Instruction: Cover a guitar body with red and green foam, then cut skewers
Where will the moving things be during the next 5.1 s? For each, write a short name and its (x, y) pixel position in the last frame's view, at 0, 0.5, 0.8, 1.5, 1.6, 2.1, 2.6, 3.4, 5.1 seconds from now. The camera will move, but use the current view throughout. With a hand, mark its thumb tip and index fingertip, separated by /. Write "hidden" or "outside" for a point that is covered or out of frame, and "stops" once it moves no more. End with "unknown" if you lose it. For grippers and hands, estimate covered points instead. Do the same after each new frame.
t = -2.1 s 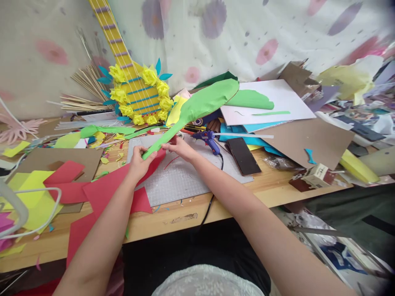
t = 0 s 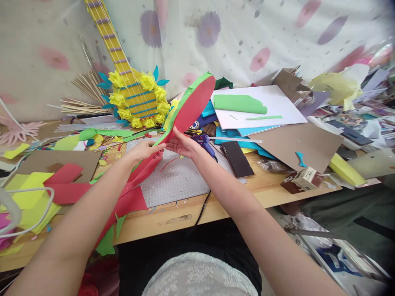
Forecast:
red and green foam guitar body: (188, 109) (186, 108) (183, 116) (180, 121) (179, 122) (171, 121) (171, 114) (84, 101) (110, 153)
left hand: (168, 145)/(163, 153) (162, 147)/(159, 150) (157, 150)/(152, 144) (157, 153)/(148, 143) (157, 153)/(147, 145) (152, 151)/(139, 141) (157, 139)/(145, 134) (129, 123)/(139, 129) (80, 139)/(70, 145)
right hand: (171, 126)/(167, 135) (164, 132)/(165, 138) (161, 143)/(166, 137) (162, 144)/(166, 145) (162, 143)/(167, 144) (178, 131)/(174, 136) (179, 128)/(173, 133) (154, 159)/(154, 153) (168, 165)/(167, 154)

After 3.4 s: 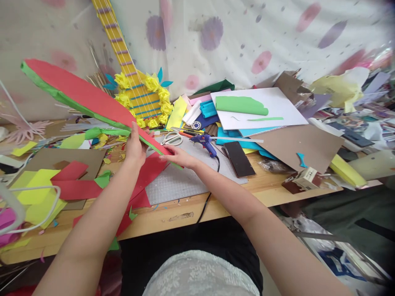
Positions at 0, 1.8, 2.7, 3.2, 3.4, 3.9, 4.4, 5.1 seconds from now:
red and green foam guitar body: (93, 100) (115, 151) (102, 154) (100, 154) (95, 151) (102, 161) (101, 161) (92, 155)
white-handled scissors: (172, 138) (172, 138) (179, 134) (183, 157) (185, 156) (183, 153) (184, 154) (188, 148)
left hand: (134, 122)/(143, 128) (87, 137)/(77, 142) (159, 163)/(158, 156) (166, 161)/(165, 155) (166, 159)/(165, 154) (173, 166)/(170, 155) (163, 165)/(160, 150) (147, 153)/(139, 144)
right hand: (158, 157)/(158, 151) (171, 164)/(170, 153) (180, 144)/(180, 137) (182, 163)/(189, 154) (182, 161)/(190, 154) (182, 156)/(190, 153) (183, 156)/(190, 153) (186, 151)/(193, 151)

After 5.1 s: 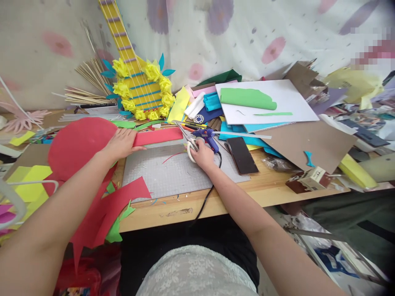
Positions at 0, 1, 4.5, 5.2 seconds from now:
red and green foam guitar body: (90, 146) (125, 136) (144, 117) (161, 100)
white-handled scissors: (189, 142) (177, 151) stops
large red foam sheet: (108, 206) (108, 206) (108, 206) (73, 180)
green foam scrap: (117, 228) (117, 228) (117, 228) (110, 197)
left hand: (147, 147)/(138, 137) (165, 113)/(166, 117) unknown
right hand: (187, 146)/(194, 146) (178, 118)/(181, 118) (170, 133)/(173, 126) (183, 125)/(190, 117)

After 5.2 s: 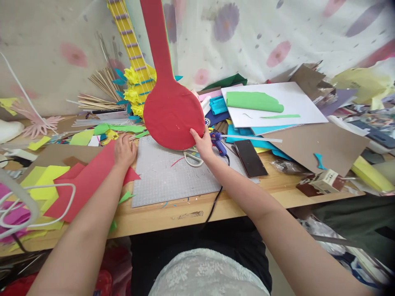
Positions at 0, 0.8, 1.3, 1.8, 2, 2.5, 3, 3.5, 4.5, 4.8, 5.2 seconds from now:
red and green foam guitar body: (171, 105) (173, 93) (175, 92) (168, 98) stops
white-handled scissors: (192, 157) (192, 157) (192, 157) (192, 157) (192, 157) (183, 150) (191, 147) (202, 142) (197, 149) stops
green foam scrap: (123, 199) (119, 203) (116, 206) stops
left hand: (135, 142)/(131, 137) (185, 153)/(187, 148) (173, 146)/(175, 145) (173, 147)/(175, 145) (173, 147)/(175, 146) (172, 147)/(174, 146) (158, 145)/(160, 137) (196, 159)/(195, 149) (159, 151)/(154, 143) (152, 150)/(152, 146) (139, 138)/(131, 133)
right hand: (192, 128)/(197, 120) (189, 117)/(193, 113) (193, 113)/(198, 108) (183, 125)/(195, 107) (185, 120)/(198, 102) (187, 145)/(183, 141) (195, 152)/(192, 147) (201, 149)/(200, 144) (198, 154)/(194, 149) (197, 154)/(194, 148) (197, 153)/(194, 146)

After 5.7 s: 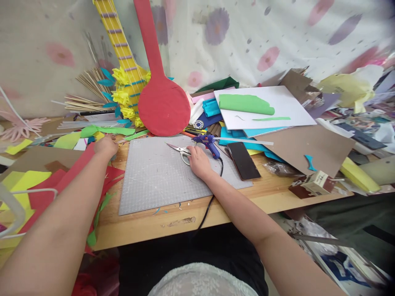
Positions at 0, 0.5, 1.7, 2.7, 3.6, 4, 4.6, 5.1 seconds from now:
large red foam sheet: (65, 183) (77, 184) stops
wooden skewer: hidden (126, 145) (149, 147) (172, 156) (167, 132) (168, 126) stops
left hand: (117, 145)/(114, 140) (130, 144)/(127, 145) (169, 147)/(169, 148) (173, 155)/(174, 152) (171, 135)/(172, 135) (177, 126)/(178, 128) stops
right hand: (190, 156)/(187, 150) (190, 157)/(186, 151) (185, 154)/(185, 150) (185, 156)/(184, 151) (185, 154)/(181, 154) (185, 156)/(182, 157) (185, 157)/(181, 157) (187, 156)/(183, 154)

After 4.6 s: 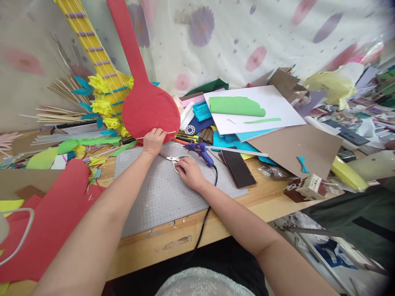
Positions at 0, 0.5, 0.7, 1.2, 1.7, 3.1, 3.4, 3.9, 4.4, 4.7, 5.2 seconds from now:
white-handled scissors: (175, 160) (174, 161) (175, 161) (173, 154) (162, 165) (165, 167) (164, 166) (163, 165) (164, 165) (163, 164) (167, 165)
wooden skewer: (156, 135) (155, 135) (156, 143) (144, 178) (146, 167) (150, 162) (148, 159) (148, 159) (149, 158) (148, 156) (151, 161)
left hand: (165, 135)/(167, 134) (164, 136)/(167, 136) (159, 142)/(162, 141) (150, 159)/(154, 158) (153, 163)/(154, 162) (155, 163)/(156, 167) (152, 162)/(155, 163) (150, 162)/(152, 169) (151, 160)/(155, 163) (150, 159)/(153, 162) (154, 163)/(151, 172)
right hand: (178, 168)/(174, 168) (180, 167)/(176, 164) (179, 166)/(178, 161) (173, 162)/(176, 156) (157, 180)/(165, 167) (164, 175)/(167, 169) (165, 171)/(167, 168) (161, 170)/(167, 169) (165, 168)/(169, 168) (166, 167)/(169, 167) (168, 170)/(171, 168)

